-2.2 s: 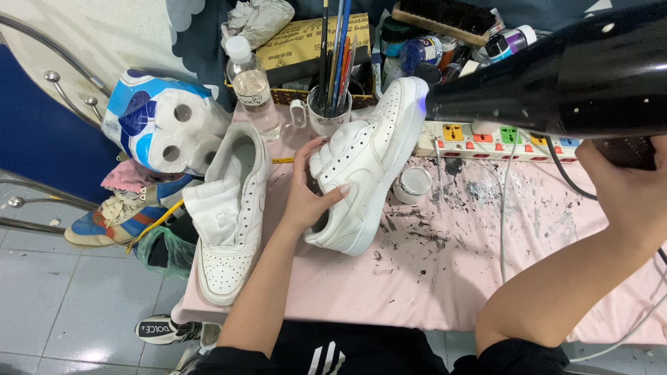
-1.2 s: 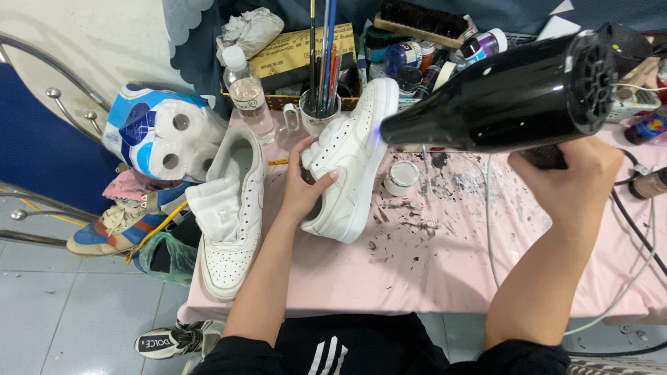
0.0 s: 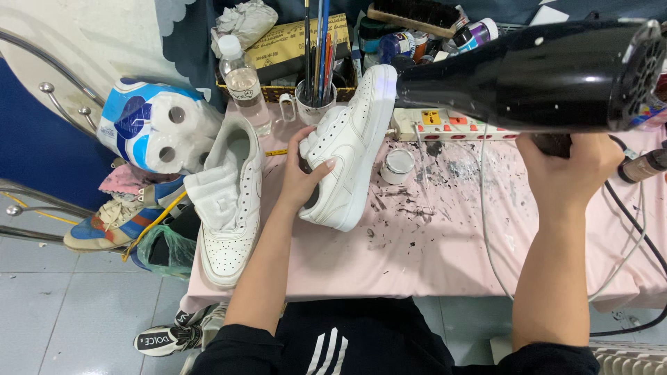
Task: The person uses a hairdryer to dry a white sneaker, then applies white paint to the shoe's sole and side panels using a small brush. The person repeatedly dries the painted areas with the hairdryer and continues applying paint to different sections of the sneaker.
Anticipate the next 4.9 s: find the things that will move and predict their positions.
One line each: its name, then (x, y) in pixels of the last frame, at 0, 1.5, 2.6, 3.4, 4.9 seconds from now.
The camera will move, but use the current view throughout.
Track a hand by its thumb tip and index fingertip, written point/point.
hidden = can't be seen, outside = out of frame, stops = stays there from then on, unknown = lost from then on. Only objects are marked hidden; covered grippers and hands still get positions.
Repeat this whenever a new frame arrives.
black hairdryer: (542, 83) (540, 70) (562, 90) (510, 139) (500, 150)
right hand: (532, 132)/(547, 128) (530, 123)/(547, 110) (542, 145)/(557, 134) (494, 175)/(506, 170) (375, 184)/(379, 160)

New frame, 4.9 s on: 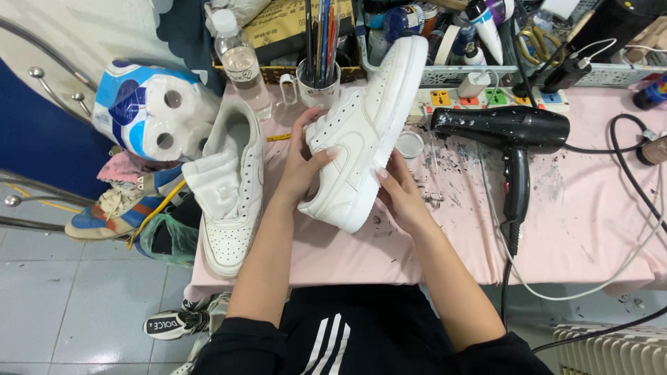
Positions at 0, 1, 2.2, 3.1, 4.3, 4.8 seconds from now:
white sneaker: (363, 135) (379, 134) (357, 147) (347, 142) (377, 134) (380, 138)
small thin paintbrush: (431, 167) (431, 167) (431, 167) (431, 167) (431, 167) (451, 150)
left hand: (334, 155)/(318, 110) (346, 163)/(327, 169) (307, 173)/(292, 175) (303, 177)/(288, 178) (385, 196)/(368, 124) (381, 180)/(378, 119)
right hand: (379, 170)/(383, 144) (400, 164)/(392, 143) (439, 157)/(420, 135) (431, 161)/(453, 145) (390, 191)/(379, 164) (446, 152)/(451, 141)

